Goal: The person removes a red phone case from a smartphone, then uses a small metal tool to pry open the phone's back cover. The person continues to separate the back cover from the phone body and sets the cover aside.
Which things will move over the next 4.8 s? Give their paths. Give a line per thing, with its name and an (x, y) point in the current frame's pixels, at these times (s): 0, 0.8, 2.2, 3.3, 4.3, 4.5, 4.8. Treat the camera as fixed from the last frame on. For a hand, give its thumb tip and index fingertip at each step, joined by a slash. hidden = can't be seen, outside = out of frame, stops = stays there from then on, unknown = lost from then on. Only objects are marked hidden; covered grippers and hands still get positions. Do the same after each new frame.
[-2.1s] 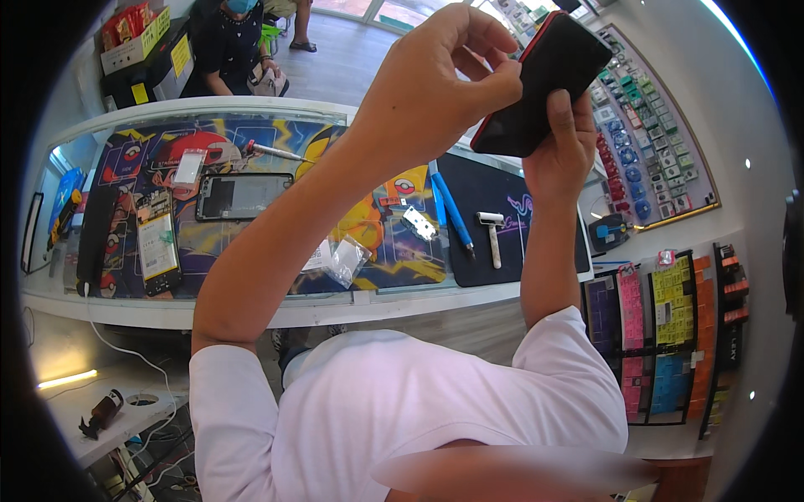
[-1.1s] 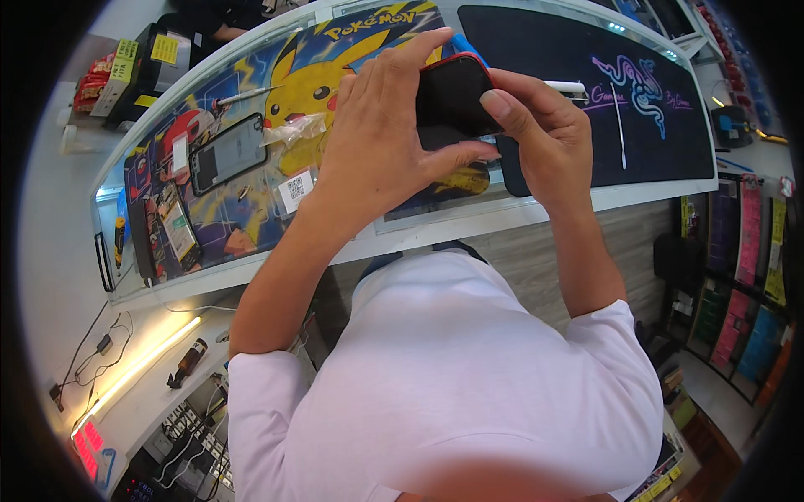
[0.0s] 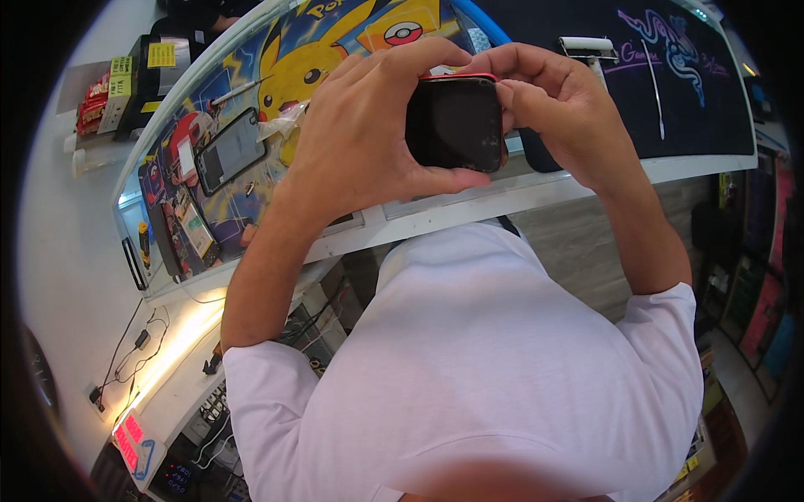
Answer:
red phone back cover: (440, 107) (403, 105) (400, 69) (370, 71) (359, 54) (371, 53) (405, 57)
smartphone body with black screen: (442, 123) hidden hidden (368, 53) (388, 54) (395, 64) (422, 73)
left hand: (470, 173)/(464, 61) (459, 8)/(461, 47) (330, 10)/outside (271, 36)/(234, 22) (297, 54)/outside (322, 55)/(344, 9) (345, 66)/(374, 34)
right hand: (495, 90)/(467, 79) (498, 37)/(483, 62) (475, 51)/(393, 59) (375, 100)/(389, 7) (411, 125)/outside (423, 125)/(408, 5) (457, 109)/(427, 19)

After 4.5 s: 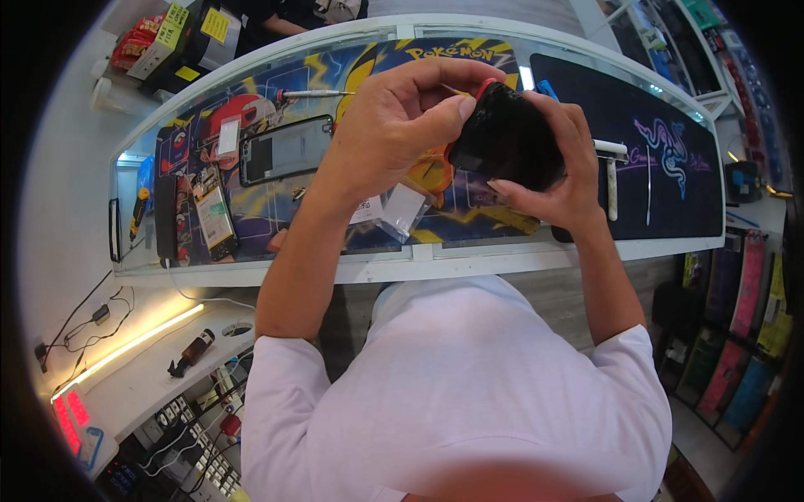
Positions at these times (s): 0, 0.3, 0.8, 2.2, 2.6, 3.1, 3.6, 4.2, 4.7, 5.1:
red phone back cover: (492, 119) (502, 129) (506, 134) (513, 122) (520, 109) (537, 93) (531, 81) (545, 80) (561, 64) (549, 56)
smartphone body with black screen: (507, 136) (511, 146) (510, 149) (525, 114) (532, 102) (550, 84) (544, 63) (567, 52) (591, 37) (579, 25)
left hand: (473, 107)/(490, 77) (466, 119)/(489, 103) (465, 121)/(487, 111) (464, 90)/(481, 78) (474, 92)/(489, 70) (474, 62)/(495, 34) (471, 51)/(453, 6) (495, 72)/outside (509, 57)/outside (498, 46)/outside
right hand: (497, 185)/(527, 94) (513, 179)/(528, 107) (516, 178)/(529, 114) (514, 160)/(534, 83) (518, 146)/(549, 71) (527, 126)/(570, 41) (532, 101)/(560, 23) (552, 96)/outside (575, 86)/outside (554, 87)/outside

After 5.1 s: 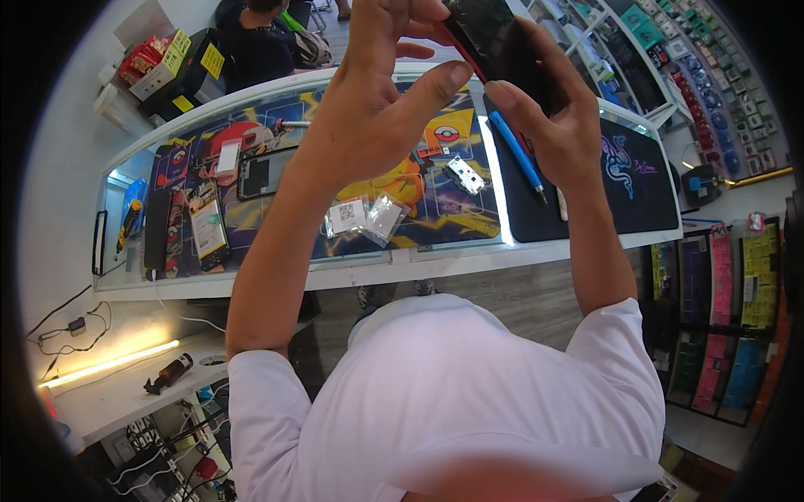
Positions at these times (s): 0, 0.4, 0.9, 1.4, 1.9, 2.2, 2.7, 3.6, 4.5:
red phone back cover: (487, 75) (476, 80) (459, 160) (449, 161) (448, 153) (455, 148) (480, 142) (506, 155) (535, 148)
smartphone body with black screen: (505, 53) (496, 58) (461, 137) (461, 151) (480, 150) (513, 149) (544, 166) (615, 187) (619, 190)
left hand: (455, 70)/(427, 14) (439, 74)/(443, 31) (424, 140)/(427, 118) (448, 164)/(419, 115) (448, 137)/(439, 143) (452, 127)/(446, 133) (483, 151)/(473, 129) (496, 142)/(492, 129) (526, 148)/(540, 124)
right hand: (492, 95)/(516, 28) (478, 99)/(502, 34) (463, 133)/(449, 127) (463, 159)/(462, 129) (489, 146)/(469, 134) (542, 138)/(495, 124) (574, 158)/(538, 139) (618, 169)/(628, 163) (543, 135)/(547, 119)

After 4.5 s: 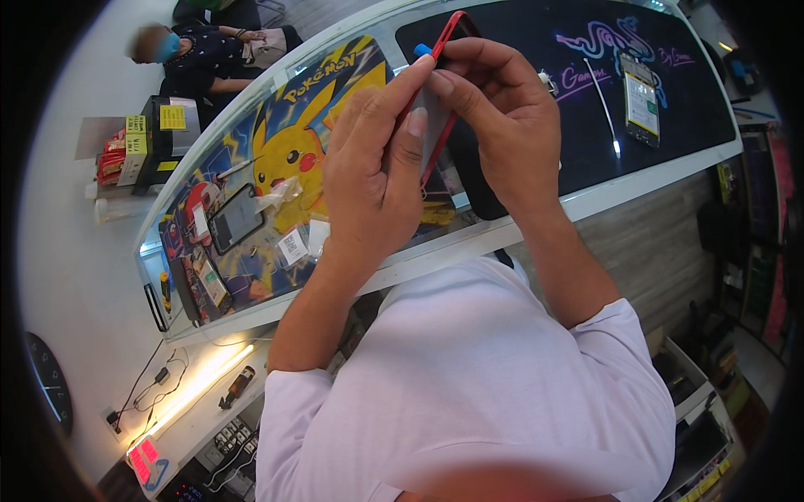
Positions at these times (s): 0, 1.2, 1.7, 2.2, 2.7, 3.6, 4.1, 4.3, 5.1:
red phone back cover: (435, 107) (410, 113) (402, 114) (420, 95) (392, 88) (411, 144) (436, 138) (445, 129) (445, 129)
tiny phone side button: hidden hidden hidden hidden (407, 59) (522, 102) (469, 123) (442, 132) (226, 281)
left hand: (417, 116)/(424, 67) (380, 127)/(384, 67) (383, 129)/(379, 66) (398, 135)/(364, 57) (379, 124)/(327, 51) (376, 150)/(372, 99) (444, 147)/(435, 130) (431, 148)/(425, 144) (221, 293)/(228, 276)
right hand: (439, 81)/(446, 47) (411, 92)/(412, 54) (410, 77)/(413, 50) (421, 70)/(426, 52) (416, 74)/(414, 60) (535, 102)/(524, 98) (488, 135)/(484, 121) (445, 149)/(439, 136) (256, 206)/(258, 193)

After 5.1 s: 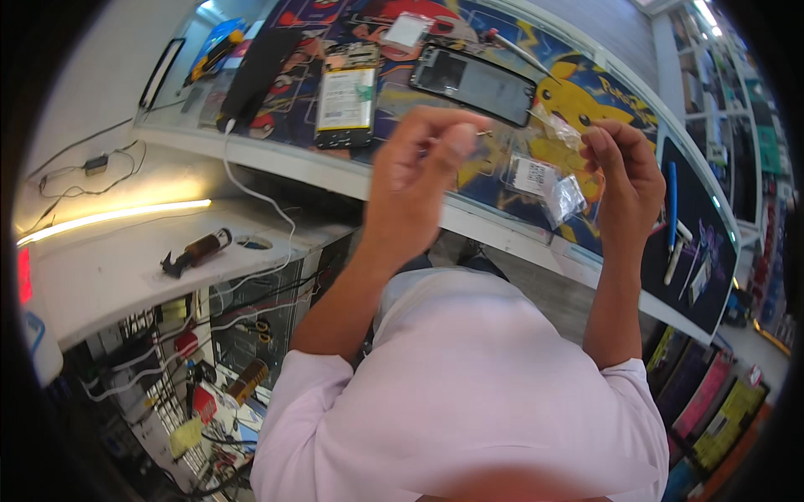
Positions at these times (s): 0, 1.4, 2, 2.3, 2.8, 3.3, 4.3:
black phone back cover: (474, 85) (474, 85) (474, 85) (474, 85) (463, 79) (467, 83) (522, 20)
tiny phone side button: (484, 133) hidden hidden (444, 91) (440, 94) hidden hidden
left hand: (460, 136)/(479, 130) (427, 98)/(435, 88) (438, 95)/(442, 85) (427, 94)/(439, 78) (430, 92)/(435, 72) (438, 99)/(439, 88) (427, 45)/(454, 35)
right hand: (596, 136)/(594, 125) (504, 126)/(504, 121) (504, 123)/(507, 117) (510, 94)/(513, 86) (478, 64)/(482, 62) (482, 61)/(487, 53) outside

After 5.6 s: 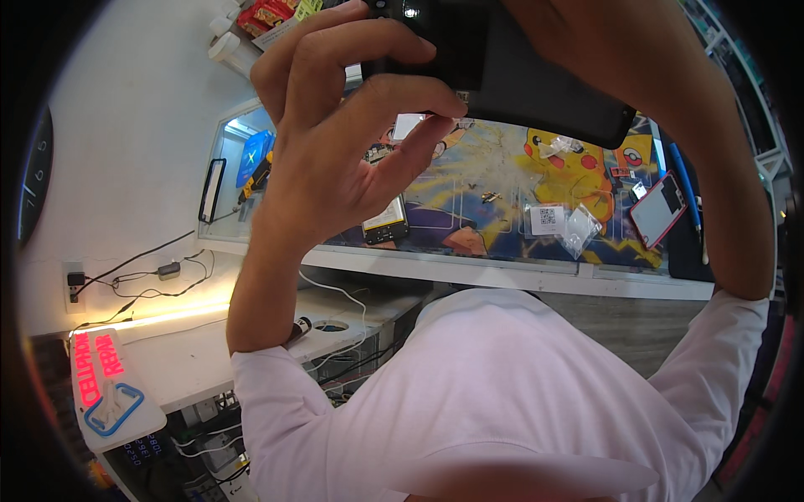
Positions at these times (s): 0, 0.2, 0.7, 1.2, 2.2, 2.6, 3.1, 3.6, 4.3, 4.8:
black phone back cover: (500, 69) (500, 59) (501, 47) (510, 40) hidden hidden hidden hidden outside outside
left hand: (424, 121)/(439, 106) (424, 108)/(434, 91) (420, 99)/(428, 85) (426, 96)/(442, 73) outside unknown

